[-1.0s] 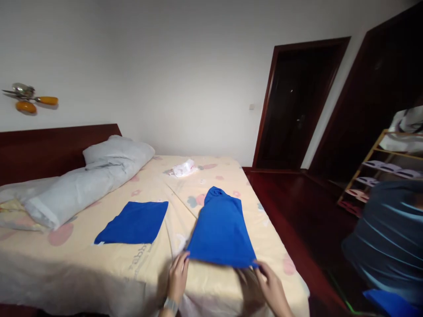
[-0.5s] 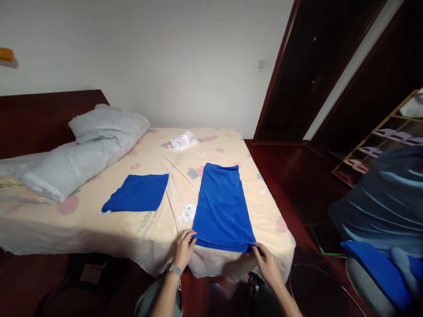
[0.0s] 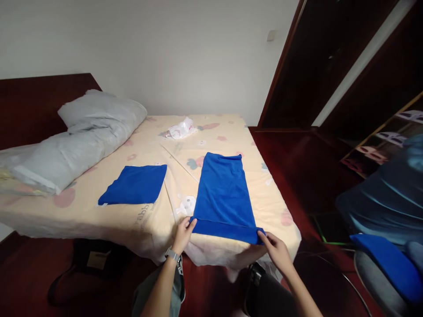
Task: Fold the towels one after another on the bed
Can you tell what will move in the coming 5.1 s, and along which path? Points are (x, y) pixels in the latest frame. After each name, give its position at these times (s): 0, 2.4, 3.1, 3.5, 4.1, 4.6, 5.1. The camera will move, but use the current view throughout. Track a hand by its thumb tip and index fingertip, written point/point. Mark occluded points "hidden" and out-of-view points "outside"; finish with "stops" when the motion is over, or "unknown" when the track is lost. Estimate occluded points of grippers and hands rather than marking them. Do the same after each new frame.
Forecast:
left hand: (196, 220)/(197, 223) (196, 238)/(193, 239) (192, 238)/(195, 236) (193, 234)/(193, 237) (195, 226)/(193, 220) (192, 229)/(199, 226) (189, 237)/(202, 225)

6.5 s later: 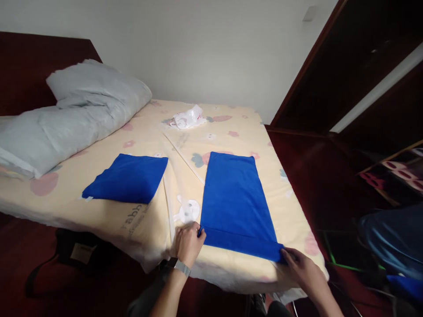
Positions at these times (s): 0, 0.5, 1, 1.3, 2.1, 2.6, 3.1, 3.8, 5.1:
left hand: (200, 229)/(200, 234) (201, 228)/(199, 236) (200, 229)/(198, 230) (202, 239)/(204, 232) (203, 227)/(199, 216) (197, 223)/(197, 223) (200, 227)/(194, 234) (198, 236)/(206, 225) (199, 220)/(195, 228)
right hand: (280, 248)/(280, 249) (275, 242)/(276, 249) (276, 244)/(278, 248) (275, 253)/(274, 246) (278, 236)/(275, 238) (272, 239)/(271, 237) (271, 236)/(271, 237) (271, 254)/(263, 239) (271, 232)/(270, 233)

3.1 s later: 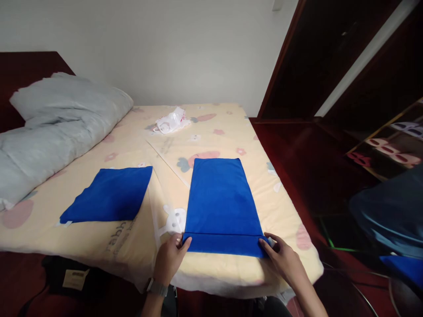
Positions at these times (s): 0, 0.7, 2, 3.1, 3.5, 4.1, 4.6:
left hand: (188, 238)/(182, 246) (186, 249)/(194, 236) (186, 231)/(183, 240) (186, 231)/(187, 231) (185, 235)/(184, 233) (187, 236)/(188, 224) (186, 230)/(185, 222)
right hand: (262, 238)/(264, 236) (263, 257)/(254, 241) (261, 233)/(262, 232) (263, 235)/(261, 232) (265, 240)/(265, 232) (261, 237)/(261, 228) (264, 235)/(263, 229)

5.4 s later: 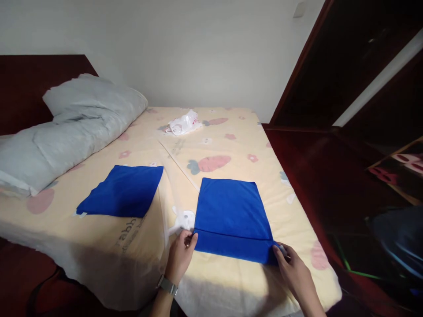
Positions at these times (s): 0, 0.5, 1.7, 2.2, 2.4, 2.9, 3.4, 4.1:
left hand: (196, 233)/(194, 240) (198, 233)/(195, 231) (192, 257)/(211, 236) (191, 253)/(205, 241) (194, 250)/(203, 238) (197, 238)/(195, 223) (195, 232)/(194, 232) (196, 231)/(192, 234)
right hand: (275, 243)/(275, 245) (273, 244)/(272, 243) (278, 247)/(276, 246) (277, 243)/(276, 240) (264, 258)/(263, 241) (270, 242)/(273, 235) (276, 243)/(275, 243) (275, 240)/(274, 239)

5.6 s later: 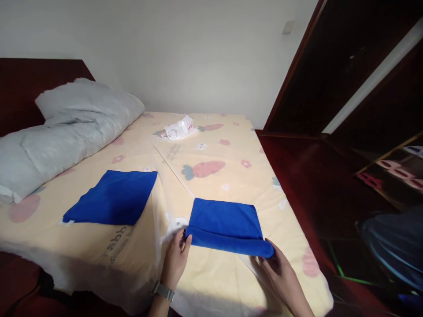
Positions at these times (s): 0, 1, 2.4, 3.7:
blue towel: (226, 227) (225, 240) (227, 226) (247, 289)
left hand: (191, 235)/(188, 229) (187, 236)/(187, 234) (194, 236)/(196, 224) (216, 253)/(215, 244)
right hand: (260, 254)/(264, 240) (264, 250)/(271, 250) (263, 236)/(263, 231) outside

